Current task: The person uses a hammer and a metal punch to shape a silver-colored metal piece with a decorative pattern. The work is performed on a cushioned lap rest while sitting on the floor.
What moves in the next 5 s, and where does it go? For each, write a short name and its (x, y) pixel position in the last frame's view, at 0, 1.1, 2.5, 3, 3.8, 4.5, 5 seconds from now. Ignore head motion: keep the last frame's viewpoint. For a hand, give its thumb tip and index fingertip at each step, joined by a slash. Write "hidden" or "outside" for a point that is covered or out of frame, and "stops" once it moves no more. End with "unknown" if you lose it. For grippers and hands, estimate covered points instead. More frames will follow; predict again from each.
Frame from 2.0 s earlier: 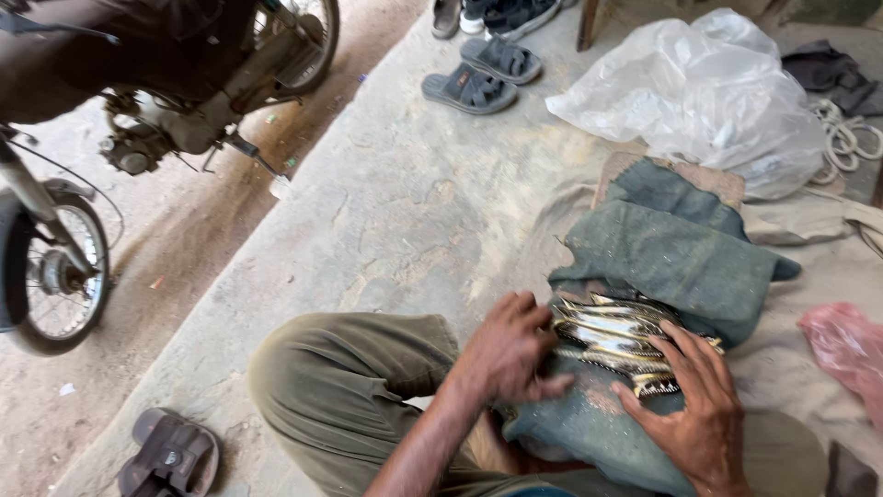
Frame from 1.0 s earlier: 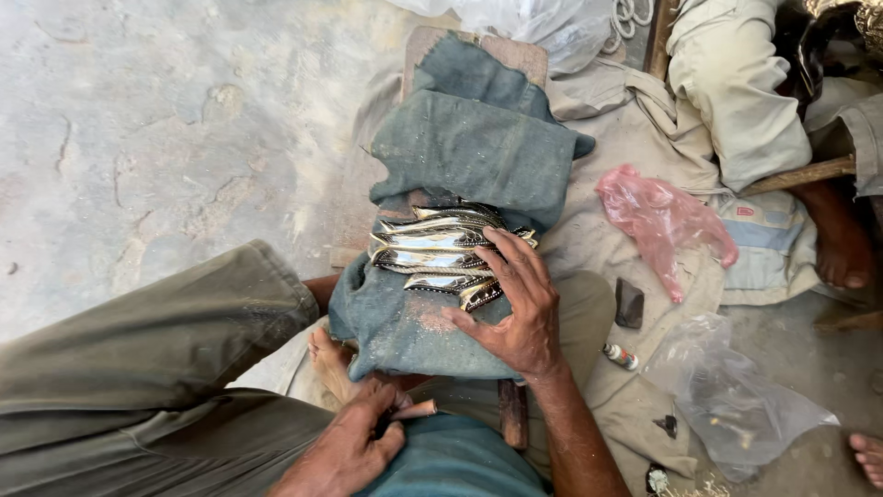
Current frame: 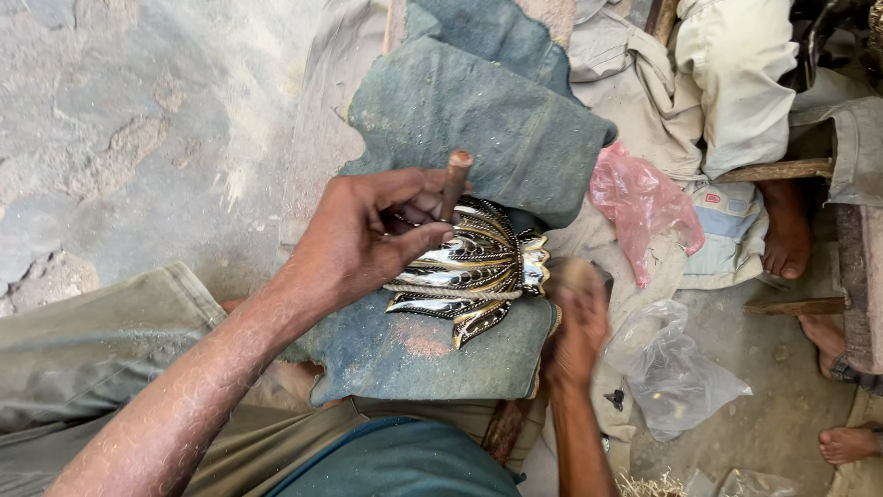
small metal punch: (453, 188) (468, 215) stops
wooden mallet stick: (508, 425) (591, 200) (625, 200) (624, 195) (601, 219) (645, 178) (694, 153)
left hand: (447, 238)/(456, 196) (448, 252)/(471, 186) stops
right hand: (574, 298)/(590, 274) (672, 251)/(669, 211) (661, 260)/(666, 218) (670, 262)/(673, 225) (675, 273)/(678, 225) (659, 268)/(664, 221) (677, 259)/(683, 218)

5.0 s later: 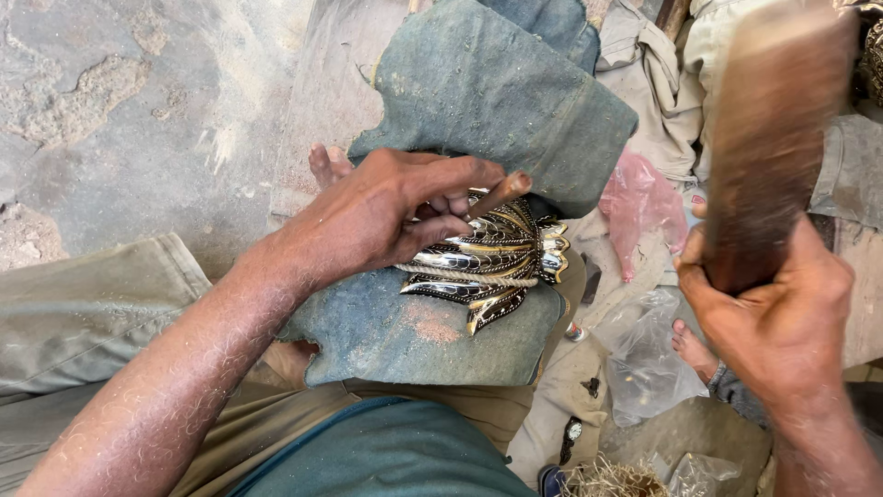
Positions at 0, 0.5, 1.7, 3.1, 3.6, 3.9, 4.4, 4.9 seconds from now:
small metal punch: (497, 197) (501, 188) (562, 188) (569, 205) (571, 206) (567, 206) (574, 212) (602, 217)
wooden mallet stick: (766, 155) (727, 175) (735, 219) (730, 243) (651, 244) (665, 232) (675, 245) (758, 300)
left hand: (464, 232)/(505, 172) (468, 230)/(510, 166) (528, 231)/(555, 181) (518, 226)/(583, 189) (519, 226)/(579, 185) (525, 236)/(581, 190) (523, 240)/(590, 196) (548, 245)/(609, 209)
right hand: (703, 262)/(715, 221) (676, 258)/(692, 212) (673, 300)/(698, 274) (652, 301)/(670, 273) (654, 297)/(673, 269) (652, 299)/(669, 278) (653, 304)/(667, 285) (657, 311)/(687, 287)

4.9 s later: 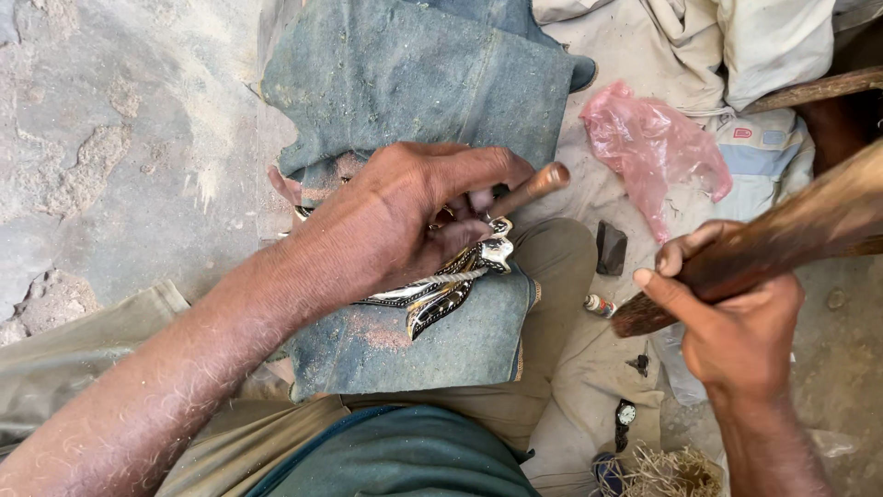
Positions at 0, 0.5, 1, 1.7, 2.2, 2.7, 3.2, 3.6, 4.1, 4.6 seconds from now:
small metal punch: (526, 193) (512, 186) (511, 187) (509, 188) (505, 190) (511, 189) (511, 191) (510, 196) (486, 198) (334, 363)
wooden mallet stick: (766, 242) (726, 193) (681, 185) (726, 190) (635, 204) (775, 183) (782, 184) (656, 209) (617, 259) (560, 285)
left hand: (479, 235)/(525, 184) (473, 233)/(507, 180) (476, 240)/(506, 181) (470, 237)/(504, 182) (462, 233)/(504, 178) (471, 238)/(511, 172) (469, 237)/(509, 175) (467, 237)/(517, 170) (455, 252)/(484, 192) (350, 402)/(339, 357)
right hand: (648, 277)/(679, 242) (652, 283)/(683, 236) (668, 294)/(690, 234) (662, 272)/(688, 218) (655, 278)/(676, 227) (680, 253)/(714, 209) (673, 266)/(698, 237) (663, 287)/(689, 239) (592, 305)/(602, 274) (542, 302)/(545, 288)

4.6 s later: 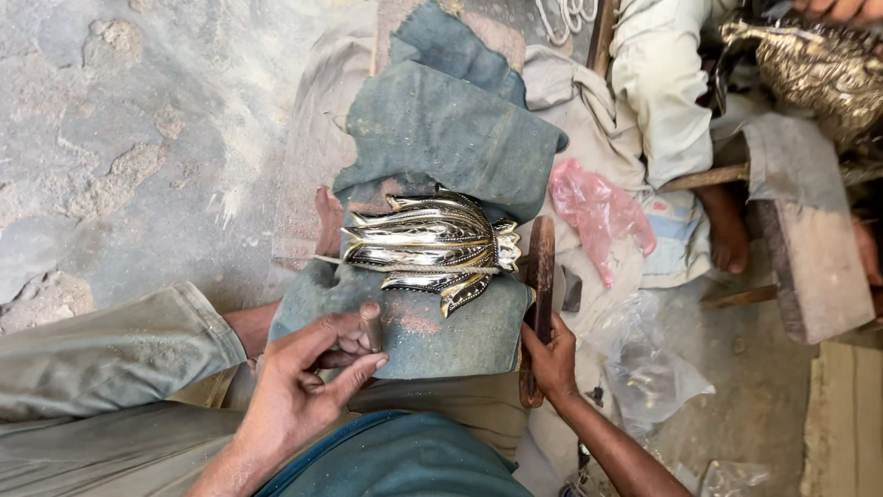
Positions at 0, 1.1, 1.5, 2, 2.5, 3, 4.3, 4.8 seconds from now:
small metal punch: (371, 329) (325, 292) (310, 294) (289, 297) (282, 340) (451, 202) (495, 211) (493, 211)
wooden mallet stick: (537, 311) (500, 356) (472, 395) (490, 328) (483, 339) (629, 227) (577, 236) (649, 192)
left hand: (381, 362)/(375, 324) (328, 305)/(345, 306) (315, 316)/(331, 318) (299, 318)/(313, 321) (319, 343)/(309, 318) (443, 245)/(445, 205) (478, 234)/(498, 196) (476, 234)/(494, 198)
right hand: (521, 324)/(524, 313) (510, 335)/(495, 325) (494, 344)/(481, 335) (481, 336)/(472, 319) (479, 327)/(474, 319) (579, 265)/(605, 238) (599, 258)/(606, 232) (596, 253)/(606, 226)

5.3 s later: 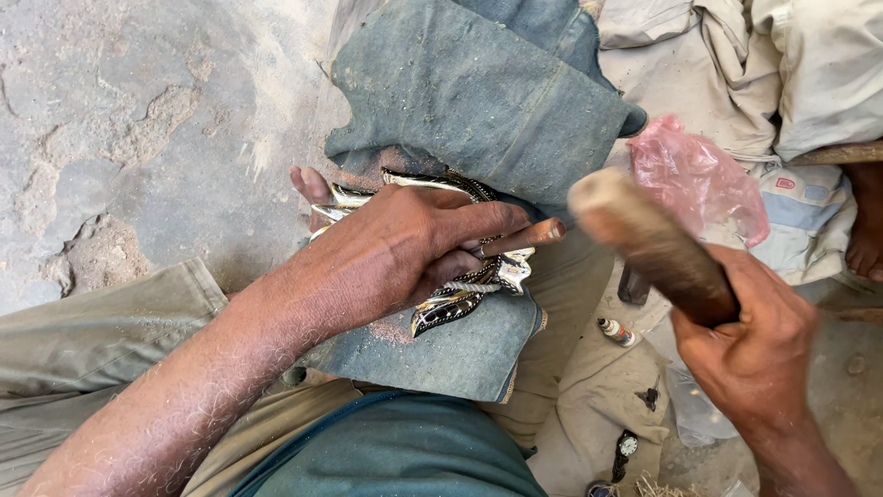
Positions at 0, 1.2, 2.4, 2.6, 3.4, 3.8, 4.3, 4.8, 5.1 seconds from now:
small metal punch: (520, 239) (509, 234) (500, 246) (502, 244) (501, 235) (503, 232) (495, 230) stops
wooden mallet stick: (655, 248) (653, 235) (682, 224) (672, 226) (659, 237) (807, 243) (631, 246) (814, 264) (706, 234)
left hand: (488, 271)/(528, 219) (469, 261)/(514, 206) (465, 274)/(511, 222) (464, 270)/(512, 222) (462, 268)/(508, 212) (465, 265)/(508, 211) (465, 260)/(500, 207) (459, 264)/(493, 207) (455, 265)/(491, 214)
right hand: (674, 290)/(691, 261) (677, 282)/(698, 240) (659, 285)/(678, 254) (653, 280)/(664, 259) (671, 287)/(686, 257) (678, 285)/(704, 247) (678, 289)/(691, 251) (688, 282)/(720, 244) (674, 292)/(697, 253)

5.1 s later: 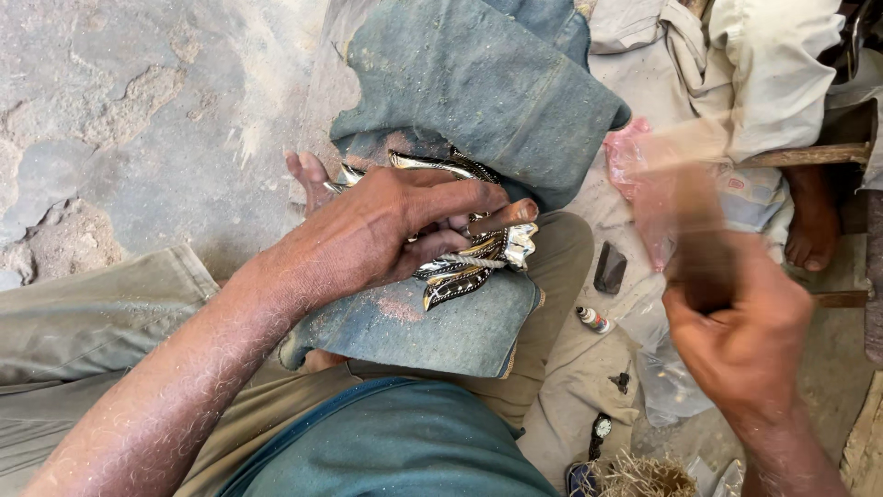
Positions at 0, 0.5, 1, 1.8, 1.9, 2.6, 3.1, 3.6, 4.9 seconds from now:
small metal punch: (501, 218) (498, 223) (497, 219) (492, 218) (494, 217) (488, 217) (493, 217) (486, 218) (480, 220)
wooden mallet stick: (694, 221) (623, 242) (748, 210) (769, 190) (625, 234) (718, 209) (672, 211) (682, 210) (618, 226)
left hand: (463, 248)/(500, 197) (460, 244)/(502, 203) (453, 245)/(493, 200) (457, 244)/(494, 201) (455, 245)/(490, 201) (457, 246)/(489, 199) (456, 243)/(490, 198) (453, 245)/(486, 204) (446, 245)/(484, 203)
right hand: (664, 275)/(686, 238) (660, 276)/(676, 248) (658, 271)/(683, 248) (656, 264)/(671, 239) (663, 265)/(675, 240) (661, 266)/(680, 232) (669, 260)/(685, 220) (660, 269)/(678, 226) (668, 259)/(676, 231)

